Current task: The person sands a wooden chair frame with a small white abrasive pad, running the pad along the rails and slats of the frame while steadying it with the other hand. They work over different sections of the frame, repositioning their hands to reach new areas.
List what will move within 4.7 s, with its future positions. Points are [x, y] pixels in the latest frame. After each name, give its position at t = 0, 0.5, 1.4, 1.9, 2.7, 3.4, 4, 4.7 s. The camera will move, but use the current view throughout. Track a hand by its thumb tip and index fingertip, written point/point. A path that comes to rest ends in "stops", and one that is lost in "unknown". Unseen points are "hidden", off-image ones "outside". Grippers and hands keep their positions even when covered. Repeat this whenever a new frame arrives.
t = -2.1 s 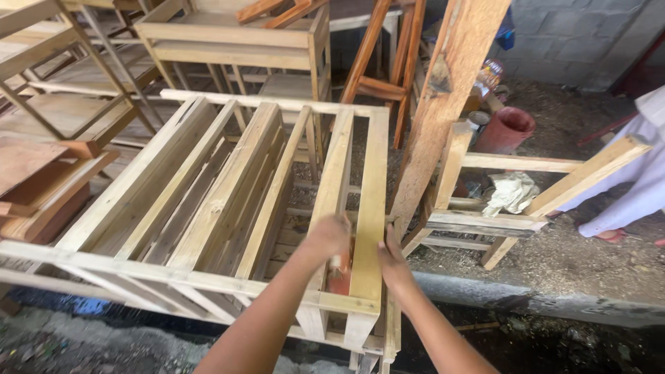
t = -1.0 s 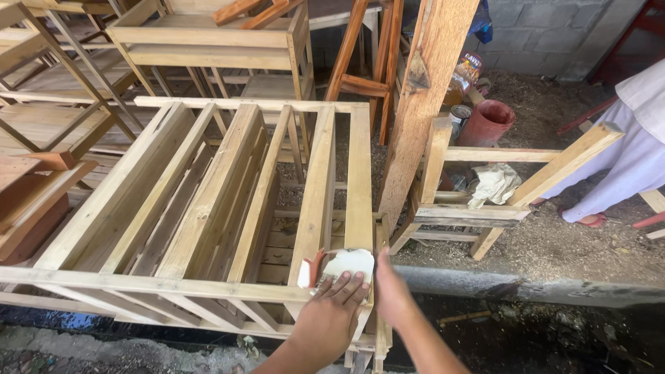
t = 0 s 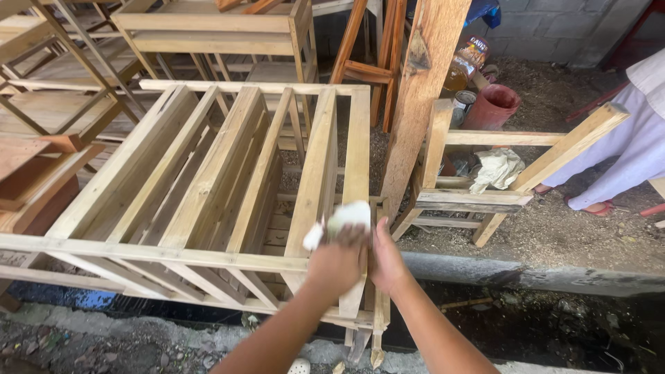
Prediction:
white and orange sandpaper sheet: [343, 222] [345, 209] [336, 201] [335, 205] [332, 222] [387, 196] [376, 256] [380, 189]
left hand: [362, 249]/[364, 234] [366, 245]/[367, 228] [352, 228]/[355, 212] [356, 231]/[357, 213] [344, 238]/[347, 228] [358, 171]/[360, 166] [340, 195]/[329, 169] [333, 182]/[337, 155]
right hand: [387, 219]/[357, 223] [395, 217]/[360, 225] [394, 220]/[359, 221] [393, 220]/[356, 222] [418, 232]/[411, 221] [387, 187]/[384, 177] [358, 287]/[361, 255] [365, 205]/[369, 191]

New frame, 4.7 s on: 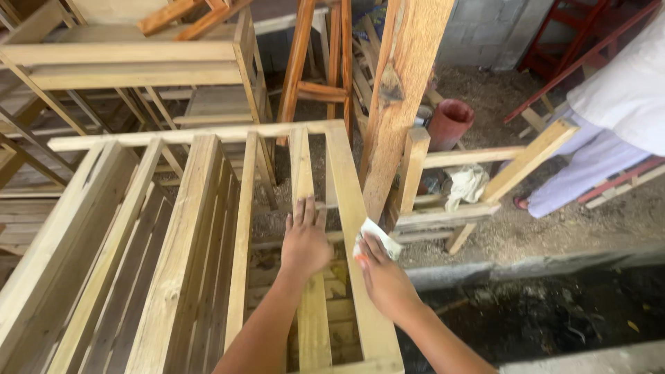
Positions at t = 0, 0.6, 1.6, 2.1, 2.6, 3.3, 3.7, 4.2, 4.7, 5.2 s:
white and orange sandpaper sheet: [376, 240] [367, 226] [383, 271] [384, 285] [369, 272] [355, 217] [370, 251] [373, 256] [370, 243] [368, 230]
left hand: [322, 238]/[320, 205] [324, 243]/[324, 217] [323, 239]/[322, 225] [321, 238]/[325, 228] [322, 235]/[324, 217] stops
right hand: [364, 262]/[364, 242] [364, 243]/[363, 226] [368, 291]/[363, 269] [369, 312]/[361, 291] [359, 303]/[352, 300] [348, 242]/[336, 232] [361, 281]/[352, 262] [366, 279]/[356, 264] [365, 266]/[357, 251] [365, 252]/[356, 240]

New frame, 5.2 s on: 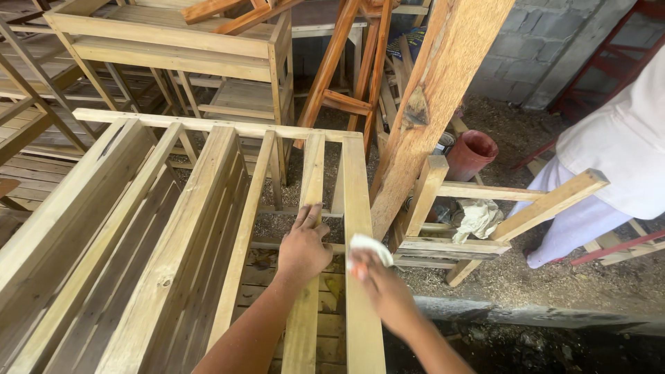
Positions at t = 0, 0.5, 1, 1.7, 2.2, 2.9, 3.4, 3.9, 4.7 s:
white and orange sandpaper sheet: [369, 251] [367, 188] [375, 271] [364, 219] [360, 133] [359, 155] [358, 161] [358, 148] [356, 141]
left hand: [323, 246]/[326, 233] [323, 250]/[327, 232] [325, 175]/[324, 144] [324, 178]/[300, 145] [323, 179]/[299, 147] [329, 179]/[300, 146] [333, 169]/[309, 138] [332, 163]/[318, 141] [333, 169]/[318, 140]
right hand: [362, 274]/[355, 260] [359, 198]/[352, 190] [360, 268]/[357, 253] [357, 229]/[349, 220] [350, 131]/[346, 129] [347, 164]/[348, 155] [348, 179]/[345, 166] [348, 162]/[345, 150] [338, 157]/[342, 139]

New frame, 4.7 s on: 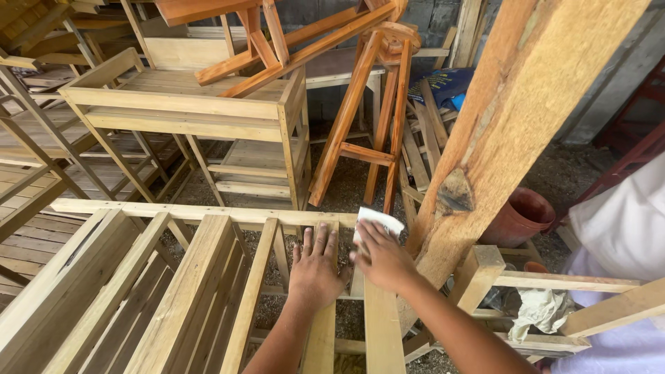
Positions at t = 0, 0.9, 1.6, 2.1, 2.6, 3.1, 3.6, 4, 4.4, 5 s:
white and orange sandpaper sheet: [377, 224] [381, 295] [379, 246] [389, 270] [389, 281] [394, 330] [385, 280] [388, 292] outside [395, 362]
left hand: [348, 267]/[329, 227] [344, 268]/[332, 225] [340, 270]/[332, 227] [342, 270]/[332, 227] [340, 271]/[333, 228] [342, 273]/[332, 229] [344, 264]/[332, 227] [345, 276]/[333, 242] [342, 283]/[329, 250] [342, 312]/[323, 270]
right hand: [354, 246]/[359, 220] [380, 326]/[368, 308] [368, 265]/[360, 251] [373, 293]/[369, 269] [372, 304]/[370, 279] [372, 351]/[369, 322] [363, 306]/[363, 281] [368, 315]/[370, 292] outside outside/[370, 361]

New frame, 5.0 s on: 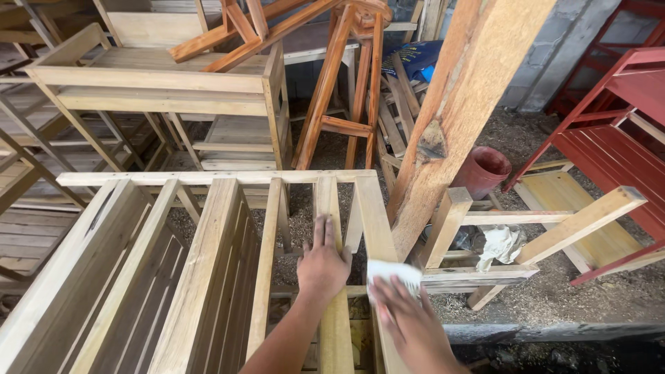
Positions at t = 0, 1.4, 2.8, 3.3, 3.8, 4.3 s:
white and orange sandpaper sheet: [393, 278] [372, 216] [392, 275] [385, 269] [369, 199] [391, 304]
right hand: [380, 308]/[372, 282] [361, 237]/[357, 225] [391, 296]/[377, 279] [383, 289]/[367, 281] [361, 211]/[355, 201] [391, 333]/[380, 309]

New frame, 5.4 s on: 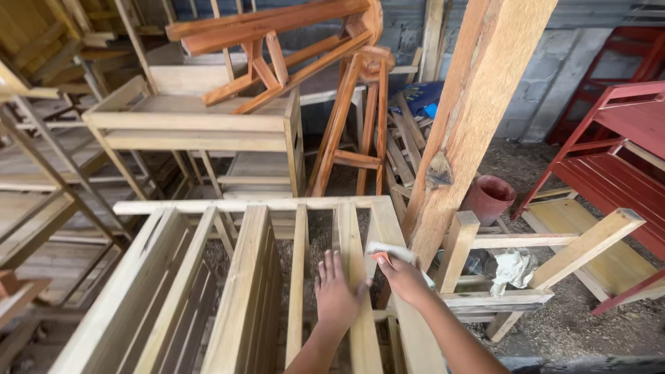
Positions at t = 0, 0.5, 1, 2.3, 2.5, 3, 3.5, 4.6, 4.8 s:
white and orange sandpaper sheet: [393, 256] [301, 211] [333, 255] [327, 217] [335, 254] [332, 243] [332, 248] [336, 283] [340, 291]
left hand: [363, 278]/[334, 247] [332, 235]/[337, 206] [364, 281]/[361, 256] [356, 244]/[356, 233] [363, 286]/[364, 272] [364, 275]/[362, 271] [360, 276]/[365, 262] [371, 329]/[372, 306] [364, 344]/[366, 325]
right hand: [379, 259]/[372, 259] [380, 267]/[388, 239] [379, 252]/[382, 229] [380, 257]/[379, 233] [381, 255]/[379, 233] [382, 257]/[380, 234] [381, 258]/[379, 235] [398, 321]/[398, 285] [398, 329]/[400, 291]

